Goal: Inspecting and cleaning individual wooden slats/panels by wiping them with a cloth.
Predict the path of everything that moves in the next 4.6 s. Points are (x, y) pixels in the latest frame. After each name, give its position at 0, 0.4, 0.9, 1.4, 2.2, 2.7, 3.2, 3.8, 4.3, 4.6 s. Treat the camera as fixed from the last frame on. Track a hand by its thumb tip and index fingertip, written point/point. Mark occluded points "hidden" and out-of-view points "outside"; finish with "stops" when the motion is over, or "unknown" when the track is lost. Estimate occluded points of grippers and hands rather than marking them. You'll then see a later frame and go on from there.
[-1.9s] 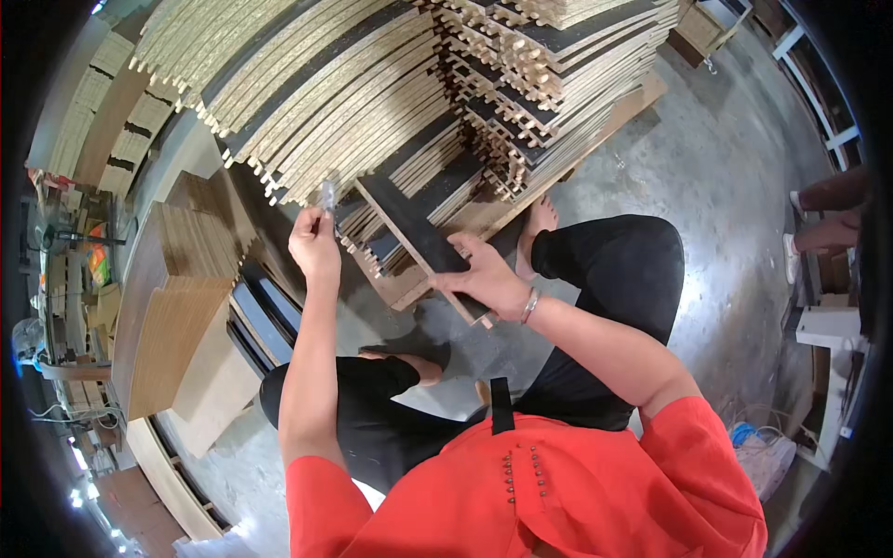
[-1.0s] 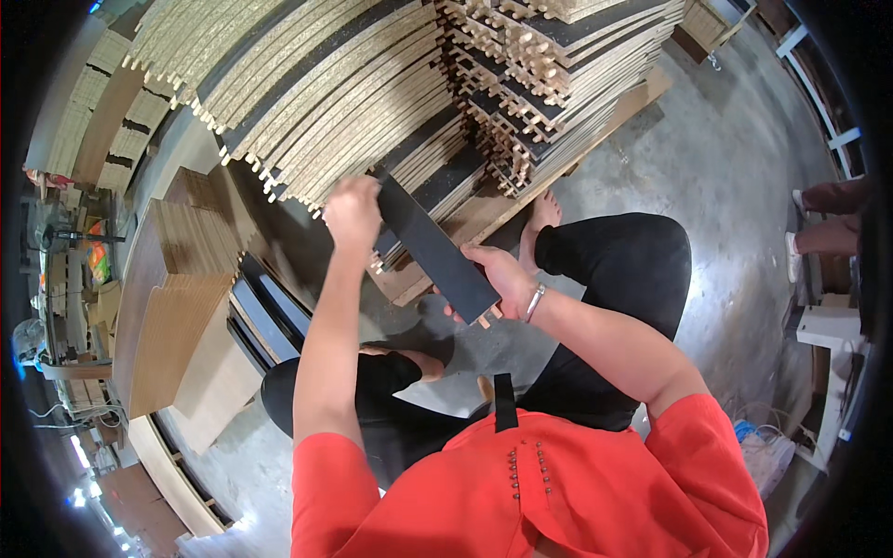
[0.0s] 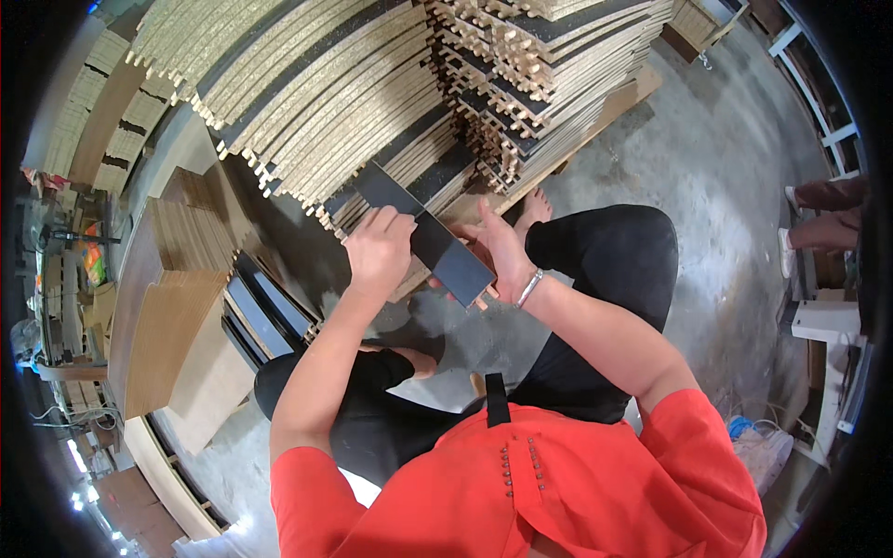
small metal scraper blade: (417, 216) (391, 190) (356, 238) (206, 272) (219, 309) (301, 287) (306, 287) (309, 274) (354, 188) (362, 195)
black wooden slat with dowels: (423, 233) (426, 238) (382, 244) (229, 281) (240, 348) stops
black wooden slat with dowels: hidden hidden hidden hidden (351, 35) (304, 14) (328, 23) (409, 229) (414, 250) (418, 245)
left hand: (401, 220)/(401, 220) (383, 200)/(383, 196) (355, 260)/(357, 259) (213, 293)/(214, 294) (226, 322)/(225, 322) (295, 303)/(292, 299) (296, 303)/(293, 296) (301, 291)/(302, 291) (343, 202)/(341, 201) (414, 258)/(416, 263)
right hand: (484, 199)/(435, 235) (465, 214)/(433, 244) (431, 290)/(420, 275) (446, 322)/(444, 320) (461, 270)/(462, 275) (314, 24)/(301, 6) (381, 7)/outside (439, 296)/(443, 279) (454, 261)/(436, 269) (493, 238)/(454, 261)

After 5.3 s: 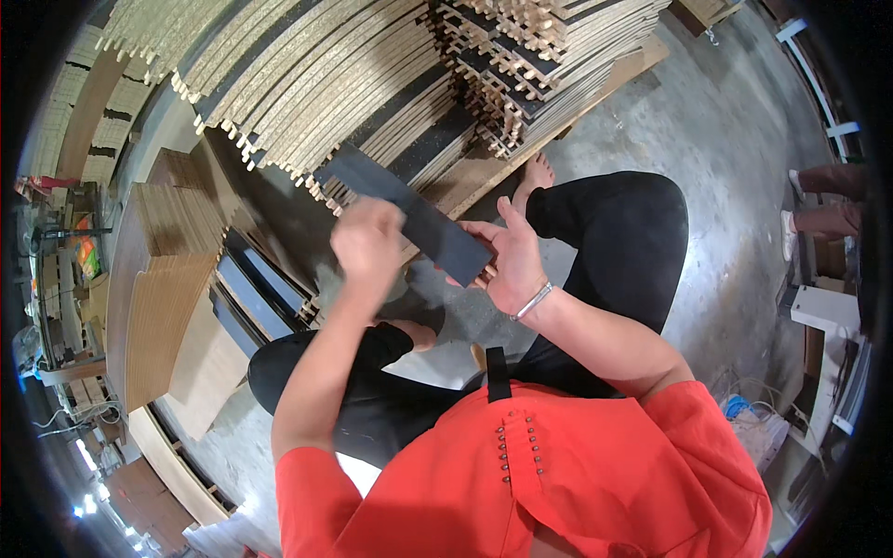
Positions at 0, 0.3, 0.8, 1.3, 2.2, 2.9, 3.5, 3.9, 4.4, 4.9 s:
small metal scraper blade: (383, 179) (396, 189) (346, 156) (324, 160) (370, 138) (424, 192) (457, 218) (380, 150) (373, 221) (156, 296)
black wooden slat with dowels: (412, 212) (412, 213) (411, 212) (401, 197) (427, 205) (432, 195) (422, 196) (425, 203) (378, 225) (161, 311)
left hand: (395, 216)/(394, 221) (400, 222)/(401, 221) (339, 171)/(335, 172) (320, 186)/(317, 182) (361, 148)/(363, 146) (406, 208)/(411, 201) (442, 225)/(444, 225) (373, 160)/(371, 161) (372, 238)/(371, 241) (162, 314)/(160, 316)
right hand: (505, 198)/(456, 229) (503, 203)/(456, 229) (450, 259)/(462, 224) (453, 256)/(462, 222) (483, 211)/(447, 235) (504, 183)/(459, 201) (491, 191)/(456, 212) (472, 218)/(448, 224) (441, 301)/(425, 281) (460, 290)/(450, 291)

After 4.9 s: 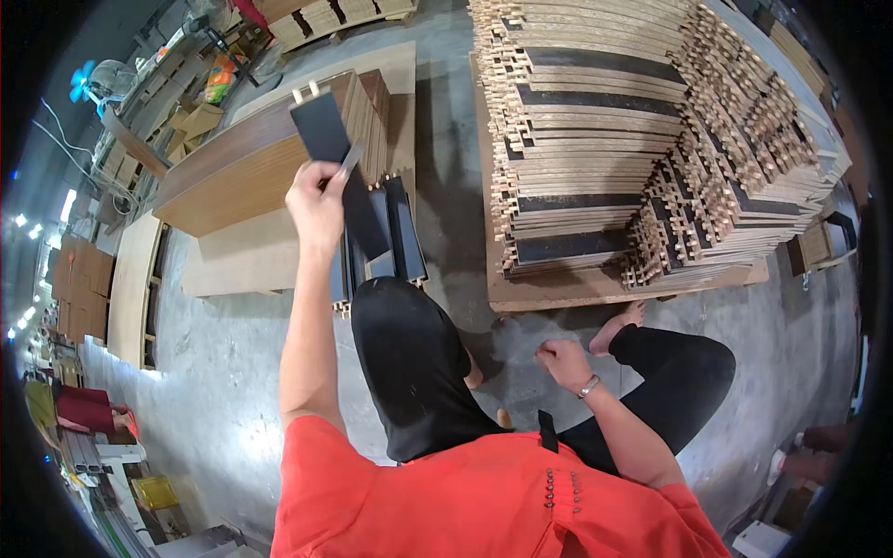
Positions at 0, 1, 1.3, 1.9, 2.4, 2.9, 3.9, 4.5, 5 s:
small metal scraper blade: (350, 160) (531, 285) (562, 323) (541, 298) (307, 258) (442, 232) (449, 258) (494, 244) hidden
black wooden slat with dowels: (342, 174) (615, 289) (623, 281) (582, 288) (327, 243) (348, 245) stops
black wooden slat with dowels: (603, 60) (603, 60) (603, 60) (603, 60) (603, 60) (603, 60) (598, 223) (579, 257) (583, 266)
left hand: (340, 177)/(337, 176) (520, 295)/(520, 297) (555, 336)/(556, 334) (538, 315)/(541, 330) (312, 268)/(315, 273) (429, 248)/(430, 244) (440, 264)/(428, 268) (486, 250)/(490, 258) (572, 285)/(576, 281)
right hand: (546, 357)/(537, 353) (662, 248)/(636, 247) (667, 250)/(640, 248) (624, 250)/(594, 248) (597, 273)/(583, 275) (631, 148)/(632, 128) (619, 291)/(630, 259) (572, 317)/(597, 287) (586, 309)/(579, 301)

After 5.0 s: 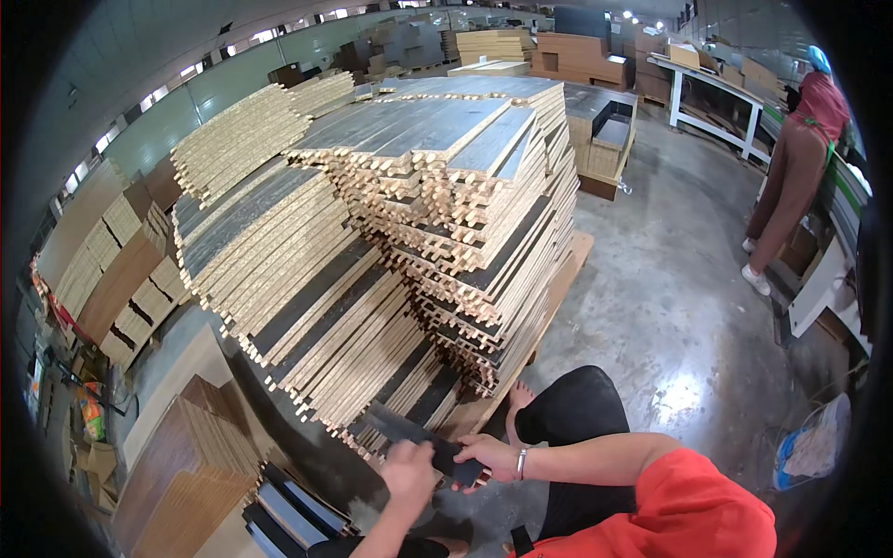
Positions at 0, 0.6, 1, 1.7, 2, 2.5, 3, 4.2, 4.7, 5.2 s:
small metal scraper blade: hidden hidden hidden hidden (484, 466) (422, 426) (359, 431) hidden (431, 442) (420, 428)
black wooden slat with dowels: (421, 442) (434, 443) (432, 447) (429, 441) (433, 441) (435, 445) (427, 442) (438, 432) (445, 439) (445, 437)
left hand: (431, 456)/(431, 452) (404, 435)/(403, 431) (388, 432)/(389, 422) (451, 465)/(454, 457) (469, 473)/(470, 467) (412, 437)/(414, 432) (367, 447)/(362, 439) (470, 472)/(470, 474) (433, 458)/(432, 457) (421, 437)/(419, 434)
right hand: (456, 461)/(449, 458) (471, 462)/(464, 461) (474, 460)/(464, 459) (481, 407)/(458, 451) (482, 407)/(463, 452) (468, 422)/(456, 452) (462, 458)/(460, 457) (487, 408)/(464, 443) (471, 414)/(454, 455) (457, 420)/(447, 454)

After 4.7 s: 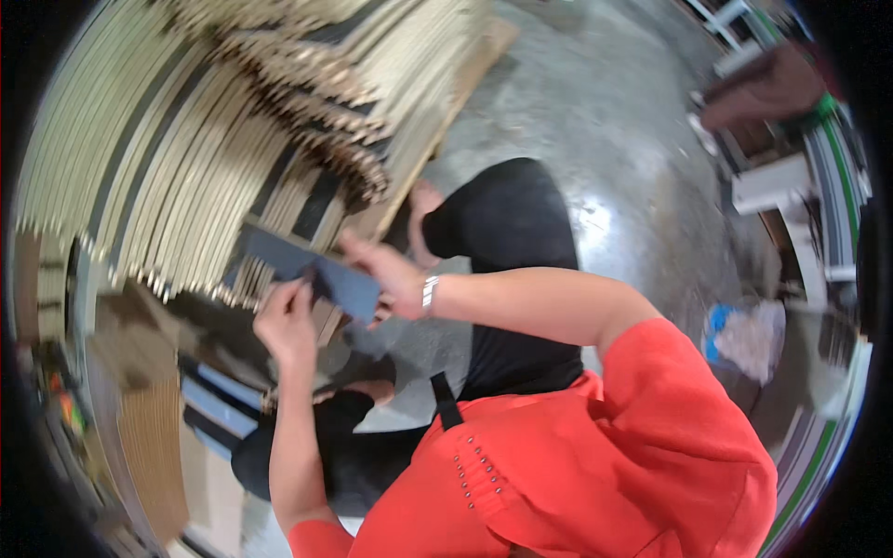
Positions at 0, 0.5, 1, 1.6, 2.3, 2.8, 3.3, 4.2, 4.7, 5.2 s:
small metal scraper blade: (308, 275) (296, 256) (286, 240) (248, 286) (225, 327) (194, 447) (184, 406) (225, 355) (221, 358) (246, 337)
black wooden slat with dowels: (315, 272) (307, 271) (317, 271) (299, 287) (235, 308) (205, 453) (227, 443) (212, 433) stops
black wooden slat with dowels: (134, 131) (134, 131) (134, 131) (134, 131) (134, 131) (134, 131) (134, 131) (150, 129) (162, 176) (298, 272)
left hand: (314, 296)/(313, 294) (298, 269)/(294, 265) (273, 242)/(271, 240) (253, 298)/(249, 292) (237, 343)/(235, 345) (199, 457)/(198, 455) (193, 418)/(194, 416) (228, 372)/(228, 373) (225, 376)/(223, 376) (246, 351)/(245, 351)
right hand: (351, 228)/(339, 288) (334, 238)/(331, 287) (344, 247)/(338, 287) (362, 326)/(350, 316) (343, 347)/(330, 342) (382, 360)/(367, 348) (387, 348)/(378, 334) (217, 64)/(187, 50) (271, 138)/(257, 97) (365, 306)/(363, 256)

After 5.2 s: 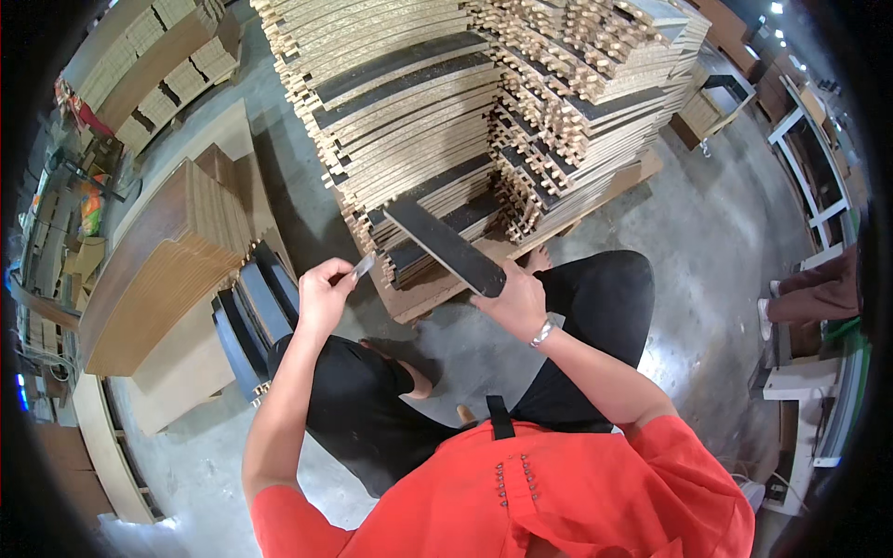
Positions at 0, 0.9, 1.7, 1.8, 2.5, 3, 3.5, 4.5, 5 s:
small metal scraper blade: (363, 266) hidden (466, 255) (459, 250) (409, 222) (379, 206) (410, 226) (483, 273) (390, 208)
black wooden slat with dowels: (445, 247) (451, 257) (454, 259) (456, 257) (461, 258) (444, 254) (459, 262) (462, 255) (475, 258)
left hand: (354, 277)/(353, 276) (464, 283)/(465, 283) (466, 276)/(466, 278) (473, 284)/(473, 288) (461, 261)/(460, 262) (373, 218)/(370, 214) (427, 228)/(428, 229) (467, 271)/(466, 270) (382, 224)/(379, 217)
right hand: (480, 303)/(497, 267) (523, 258)/(485, 280) (524, 257)/(482, 276) (524, 258)/(485, 278) (517, 259)/(491, 275) (470, 310)/(485, 283) (500, 285)/(471, 299) (515, 261)/(470, 284) (519, 272)/(496, 293)

